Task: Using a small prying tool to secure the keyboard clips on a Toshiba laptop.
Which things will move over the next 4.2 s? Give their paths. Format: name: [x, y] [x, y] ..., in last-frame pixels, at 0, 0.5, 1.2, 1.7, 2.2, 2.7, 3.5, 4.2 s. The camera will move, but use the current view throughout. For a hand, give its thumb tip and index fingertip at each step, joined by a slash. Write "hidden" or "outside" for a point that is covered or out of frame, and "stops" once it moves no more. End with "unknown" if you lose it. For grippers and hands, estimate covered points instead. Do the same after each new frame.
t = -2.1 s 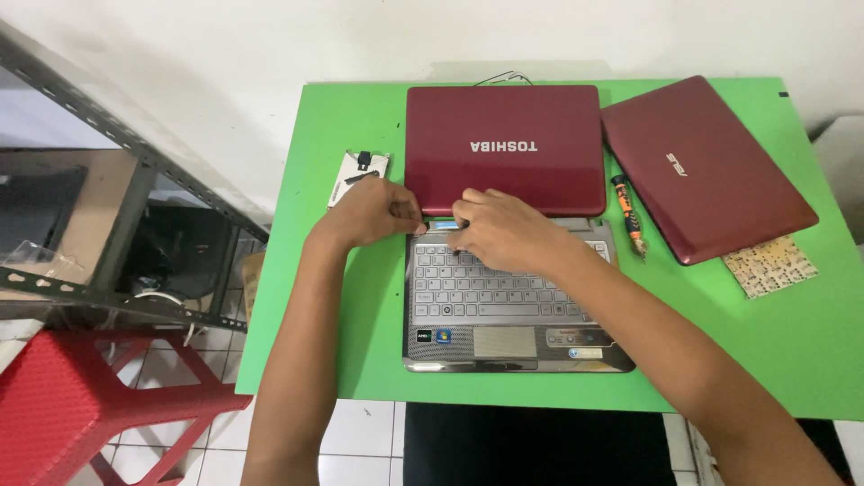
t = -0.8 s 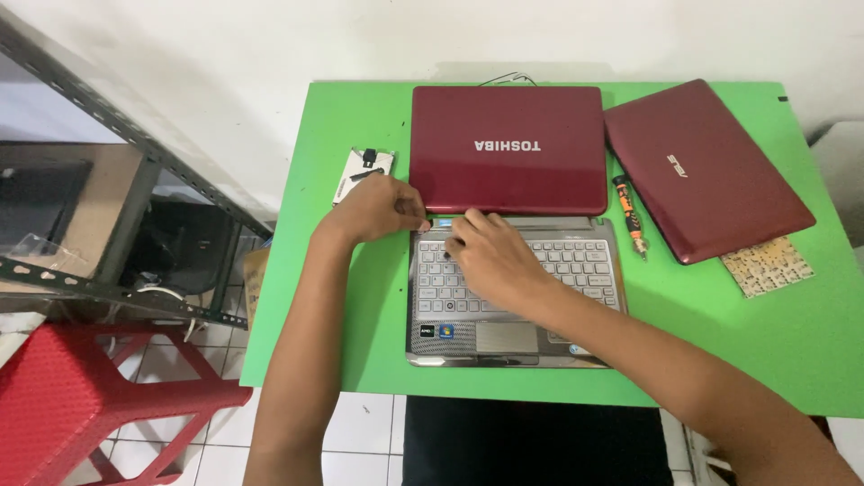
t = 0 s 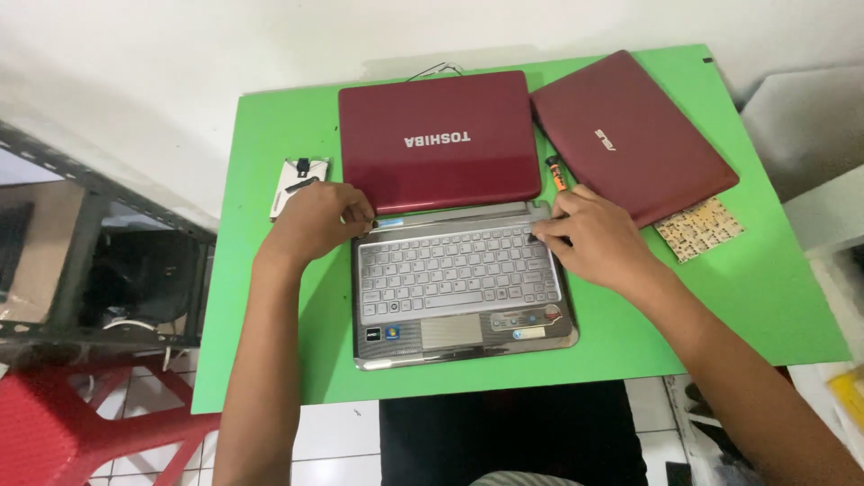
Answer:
left hand: [366, 231]/[369, 222] [440, 227]/[443, 210] [446, 218]/[442, 212] stops
right hand: [544, 237]/[542, 237] [552, 237]/[542, 228] [536, 251]/[532, 245] [540, 250]/[535, 242] [527, 234]/[522, 226] [530, 234]/[527, 235] [526, 238]/[527, 240] [537, 238]/[533, 229]

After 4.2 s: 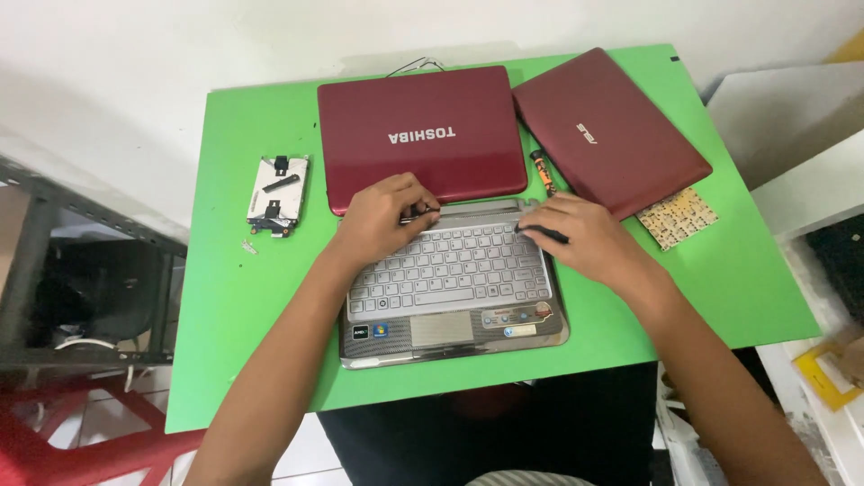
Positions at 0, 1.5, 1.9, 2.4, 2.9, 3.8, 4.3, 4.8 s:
small black prying tool: [544, 232] [522, 230] [527, 231] [521, 246] [517, 243] [515, 236] [509, 238] [499, 250]
right hand: [529, 233]/[524, 225] [512, 230]/[525, 225] [518, 235]/[526, 230] [524, 252]/[523, 240] [503, 243]/[506, 238] [504, 236]/[508, 232] [498, 242]/[502, 235] [499, 253]/[502, 244]

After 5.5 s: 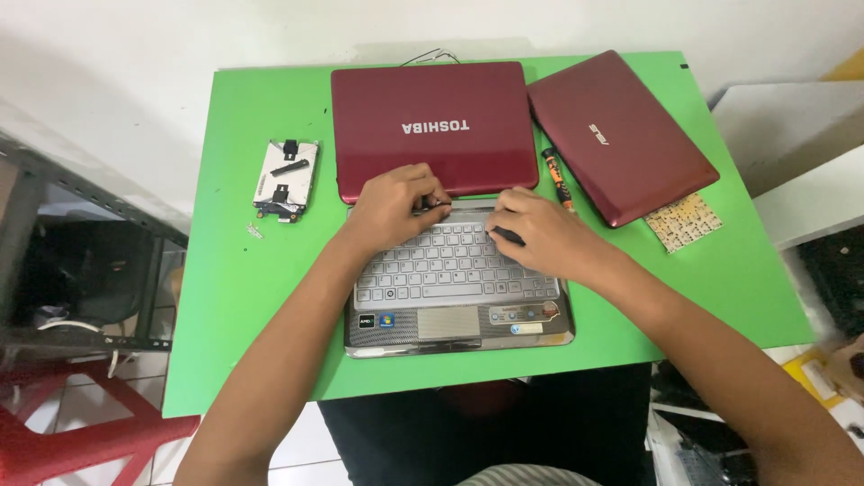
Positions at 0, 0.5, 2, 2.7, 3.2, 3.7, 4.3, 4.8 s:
small black prying tool: [508, 236] [498, 245] [494, 240] [456, 228] [477, 230] [471, 240] [494, 233] [490, 233]
right hand: [494, 237]/[496, 233] [492, 246]/[494, 241] [477, 240]/[476, 239] [464, 235]/[465, 237] [469, 234]/[451, 212] [468, 243]/[452, 230] [484, 233]/[478, 230] [481, 234]/[481, 229]

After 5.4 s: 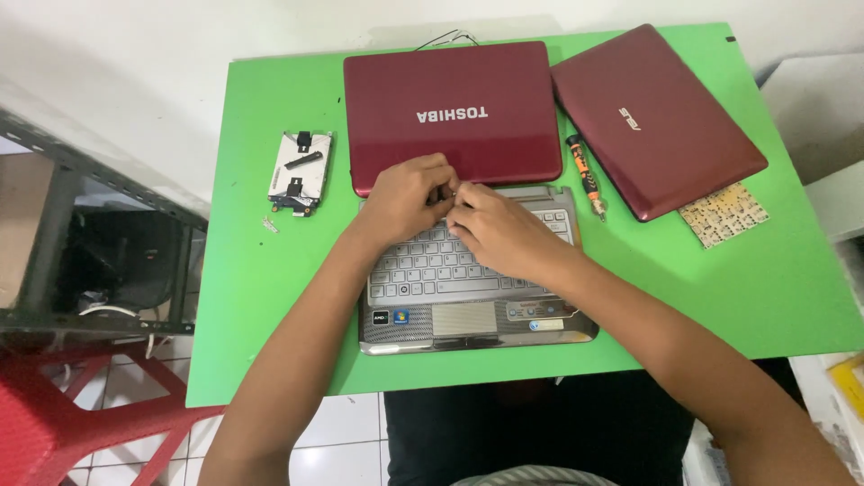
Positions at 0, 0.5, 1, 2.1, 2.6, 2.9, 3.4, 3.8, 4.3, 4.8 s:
small black prying tool: [458, 227] [493, 231] [476, 229] [459, 238] [465, 233] [470, 229] [451, 233] [451, 236] [451, 241] [451, 245]
right hand: [458, 229]/[456, 227] [485, 235]/[482, 230] [463, 225]/[461, 223] [462, 237]/[464, 237] [447, 228]/[447, 227] [463, 226]/[467, 224] [454, 233]/[455, 228] [435, 233]/[436, 230] [436, 244]/[438, 242] [453, 244]/[455, 242]

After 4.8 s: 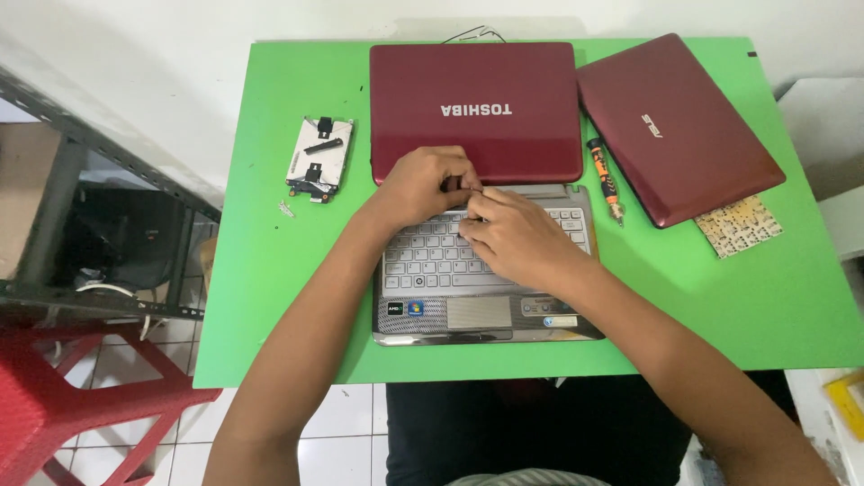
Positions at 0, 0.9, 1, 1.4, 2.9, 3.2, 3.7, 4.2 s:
small black prying tool: [468, 240] [480, 238] [469, 238] [428, 228] [429, 234] [428, 226] [423, 236] [431, 237]
left hand: [475, 198]/[467, 191] [447, 193]/[443, 182] stops
right hand: [471, 239]/[473, 237] [471, 235]/[469, 233] [462, 236]/[460, 233] [432, 224]/[430, 223] [424, 233]/[419, 231] [423, 226]/[420, 223] [427, 235]/[425, 236] [435, 237]/[434, 234]

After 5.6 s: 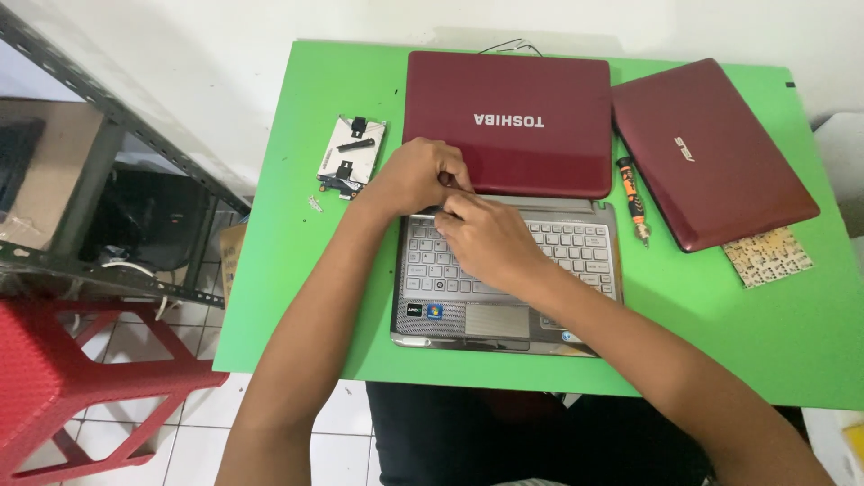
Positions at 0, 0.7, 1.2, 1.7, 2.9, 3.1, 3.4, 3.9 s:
small black prying tool: hidden hidden [427, 230] [408, 236] [415, 239] [419, 237] stops
left hand: [472, 201]/[470, 192] [462, 193]/[460, 182] [408, 212]/[408, 196] [403, 209]/[408, 192] stops
right hand: [447, 227]/[444, 226] [426, 221]/[424, 219] [425, 227]/[421, 220] [411, 231]/[411, 231] [421, 231]/[420, 234] [428, 241]/[423, 242] [432, 242]/[424, 246] [430, 238]/[433, 243]

